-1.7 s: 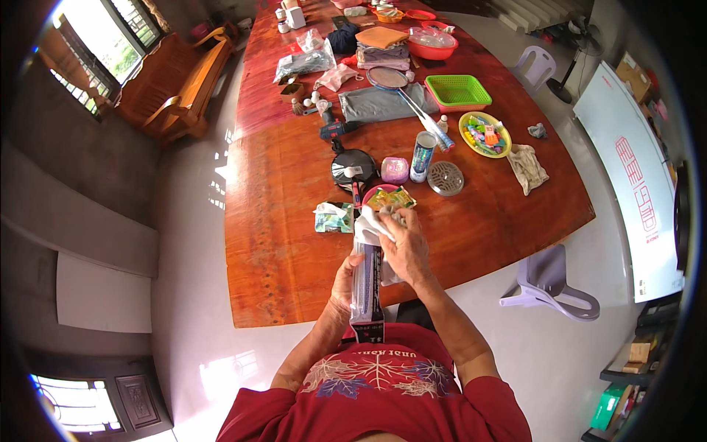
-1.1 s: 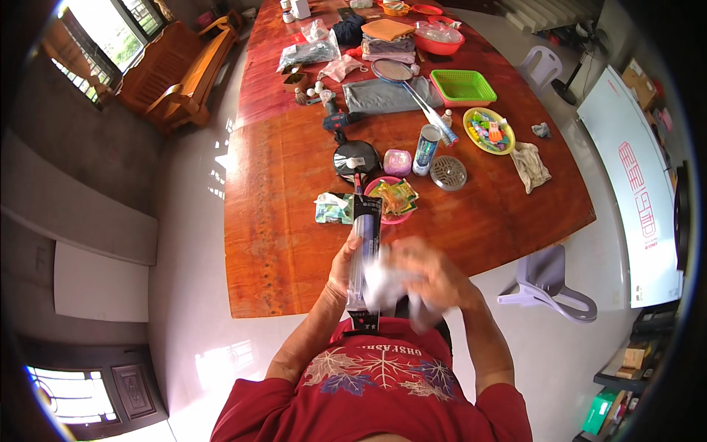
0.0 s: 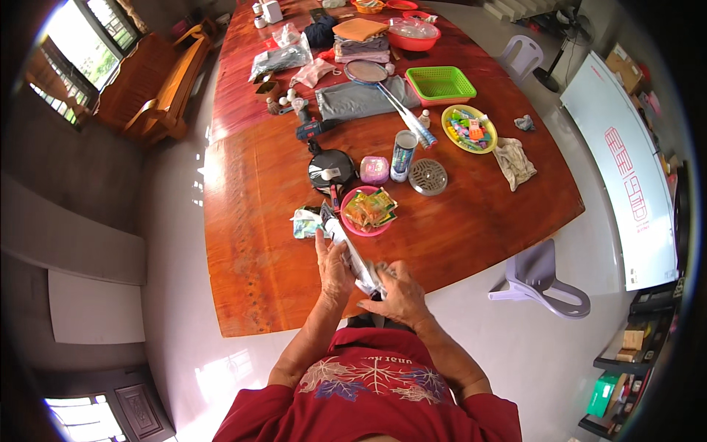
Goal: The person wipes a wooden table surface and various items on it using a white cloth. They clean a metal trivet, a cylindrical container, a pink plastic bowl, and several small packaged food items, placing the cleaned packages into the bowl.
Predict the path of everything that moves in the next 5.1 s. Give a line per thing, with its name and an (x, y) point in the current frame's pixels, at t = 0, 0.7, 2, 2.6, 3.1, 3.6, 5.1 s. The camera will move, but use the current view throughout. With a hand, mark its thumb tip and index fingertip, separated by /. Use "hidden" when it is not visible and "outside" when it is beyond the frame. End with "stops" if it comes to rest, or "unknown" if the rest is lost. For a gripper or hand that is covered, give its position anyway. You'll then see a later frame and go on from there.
long black and white plastic package: (351, 254) (433, 208) (429, 183) stops
crumpled greyish white cloth: (373, 278) (460, 272) (450, 274) (407, 276) (426, 295) (423, 309) (329, 322)
lavender plastic chair: (537, 282) (537, 282) (537, 282) (537, 282) (537, 282) (545, 285) (438, 379)
left hand: (342, 245)/(317, 230) (432, 219)/(426, 209) (373, 227)/(359, 208) (411, 278)/(423, 285) (428, 289)/(426, 293) (422, 304)/(422, 308) (329, 335)/(335, 331)
right hand: (367, 301)/(379, 271) (457, 272)/(458, 268) (448, 275)/(449, 270) (405, 291)/(418, 275) (519, 320)/(528, 312) (537, 315)/(537, 314) (408, 412)/(411, 412)

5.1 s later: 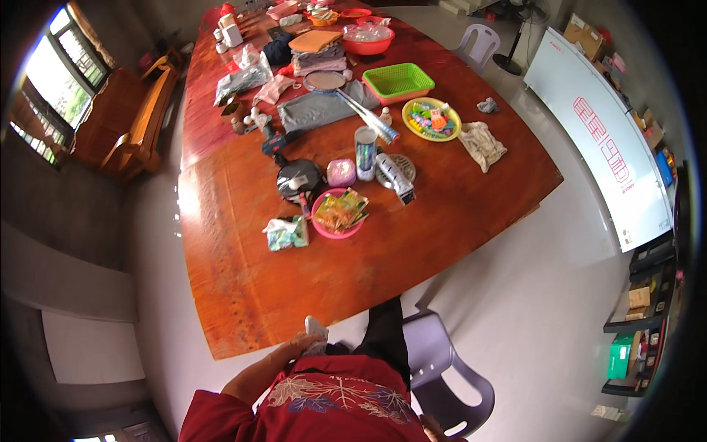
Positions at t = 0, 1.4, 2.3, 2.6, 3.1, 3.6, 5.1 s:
crumpled greyish white cloth: (315, 335) (351, 357) (418, 247) (437, 220) (445, 187) stops
small white cloth: hidden hidden hidden (509, 262) (449, 217) (430, 231) (382, 208)
pink plastic bowl: (338, 214) (338, 214) (338, 214) (338, 214) (338, 214) (332, 225) (358, 221)
pile of green and orange food sachets: (340, 211) (340, 211) (340, 211) (340, 211) (340, 211) (334, 221) (356, 223)
left hand: (319, 349)/(324, 344) (351, 364)/(340, 357) (416, 252)/(418, 237) (436, 225)/(428, 204) (352, 266)/(340, 267) (332, 253)/(322, 247) (341, 230)/(335, 226)
right hand: (421, 413)/(425, 412) (413, 335)/(419, 339) (479, 314)/(482, 307) (511, 254)/(506, 259) (453, 219)/(451, 200) (433, 233)/(432, 223) (377, 208)/(378, 197)

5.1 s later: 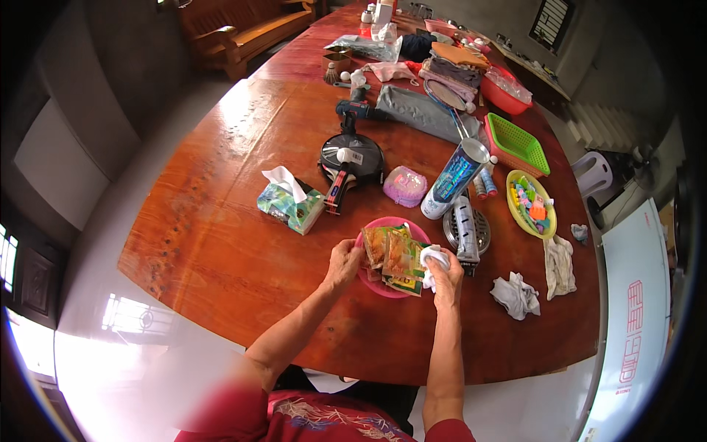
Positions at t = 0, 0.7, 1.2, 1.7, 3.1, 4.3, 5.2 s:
small white cloth: (432, 265) (295, 289) (364, 289) (430, 300) (392, 287) (352, 269) (368, 392)
pink plastic bowl: (393, 257) (263, 253) (260, 255) (355, 285) (390, 327) (396, 336) (402, 347)
pile of green and orange food sachets: (394, 256) (345, 270) (304, 280) stops
left hand: (365, 253)/(361, 243) (268, 275)/(270, 251) (259, 271)/(260, 245) (322, 279)/(311, 252) (347, 298)/(352, 285) (357, 310)/(355, 289) (360, 304)/(356, 286)
right hand: (428, 259)/(436, 249) (283, 271)/(282, 264) (363, 292)/(373, 274) (442, 293)/(445, 281) (390, 303)/(396, 280) (363, 283)/(358, 266) (383, 402)/(367, 391)

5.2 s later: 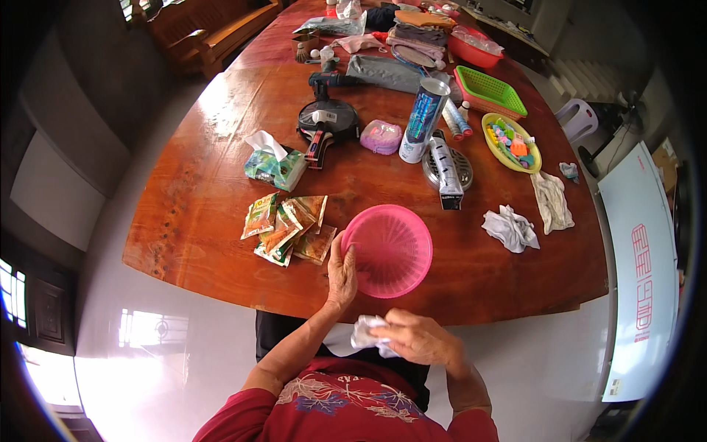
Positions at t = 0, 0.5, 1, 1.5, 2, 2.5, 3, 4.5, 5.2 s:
small white cloth: (372, 334) (390, 319) (433, 287) (434, 285) (394, 269) (332, 294) (351, 257) (324, 295) (382, 265)
pink plastic bowl: (386, 251) (382, 238) (390, 207) stops
green and orange food sachet: (260, 215) (260, 215) (260, 215) (262, 208) (228, 214) (360, 274) (349, 297) (357, 284) (352, 289)
left hand: (353, 246)/(348, 231) (350, 239)/(346, 225) (382, 226)/(346, 199) (274, 216)/(258, 203) (212, 217)/(229, 199) (343, 307)/(356, 278) (339, 287)/(357, 273) (307, 276)/(348, 267) (326, 276)/(354, 267)
right hand: (389, 344)/(371, 332) (405, 328)/(398, 317) (437, 291)/(438, 284) (436, 287)/(440, 285) (398, 269)/(398, 257) (344, 312)/(338, 293) (360, 276)/(359, 268) (335, 324)/(326, 304) (390, 287)/(388, 272)

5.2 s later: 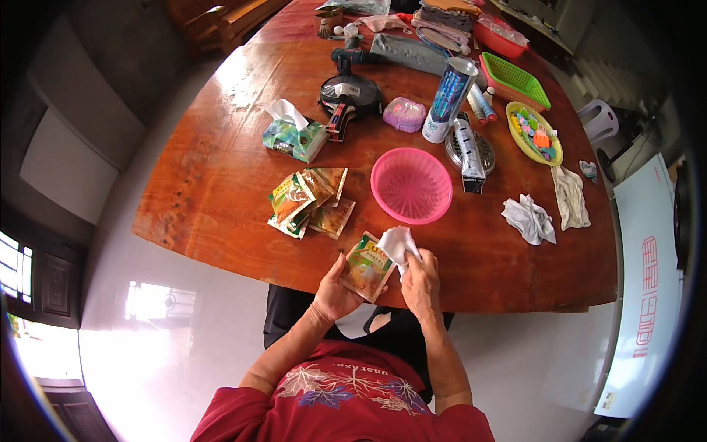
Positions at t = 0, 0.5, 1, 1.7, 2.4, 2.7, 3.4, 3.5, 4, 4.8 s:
small white cloth: (399, 245) (391, 260) (393, 269) (391, 240) (337, 260) (356, 276) (386, 253) (359, 244) (372, 241) (333, 253)
green and orange food sachet: (367, 267) (358, 268) (377, 284) (364, 266) (366, 263) (363, 257) (364, 261) (358, 265) (359, 264) (369, 259)
left hand: (340, 252)/(370, 245) (338, 252)/(368, 248) (377, 288)/(378, 254) (341, 256)/(364, 252) (313, 250)/(358, 253) (326, 249)/(361, 249) (342, 252)/(366, 249) (338, 249)/(366, 248) (342, 252)/(364, 251) (316, 246)/(361, 249)
right hand: (405, 269)/(404, 252) (397, 289)/(401, 265) (405, 275)/(399, 264) (393, 259)/(394, 243) (341, 290)/(336, 277) (367, 289)/(359, 272) (388, 264)/(382, 241) (373, 253)/(369, 236) (384, 258)/(384, 241) (344, 277)/(338, 259)

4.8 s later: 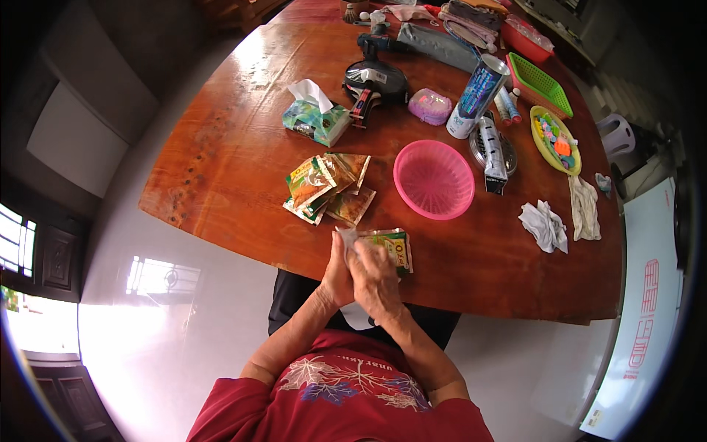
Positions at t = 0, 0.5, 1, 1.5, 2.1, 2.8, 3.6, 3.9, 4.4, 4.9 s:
small white cloth: (349, 242) (403, 227) (440, 256) (437, 257) (440, 257) (368, 248) (367, 244) (400, 224) (379, 231) (368, 255)
green and orange food sachet: (384, 251) (376, 252) (407, 206) (438, 183) (429, 183) stops
green and orange food sachet: (309, 181) (309, 181) (309, 181) (309, 181) (308, 178) (397, 256) (397, 254) (385, 259) (374, 259) (394, 256)
left hand: (332, 234)/(377, 240) (367, 249)/(381, 241) (400, 203)/(406, 192) (441, 180)/(429, 147) (311, 188)/(306, 168) (364, 246)/(378, 243) (358, 242)/(381, 242) (359, 242)/(385, 242) (360, 245)/(381, 243) (353, 240)/(381, 246)
right hand: (359, 268)/(353, 248) (405, 260)/(398, 242) (453, 273)/(451, 260) (448, 275)/(447, 261) (452, 274)/(450, 260) (382, 272)/(376, 253) (375, 269)/(377, 249) (403, 248)/(405, 230) (392, 252)/(394, 234) (366, 284)/(365, 262)

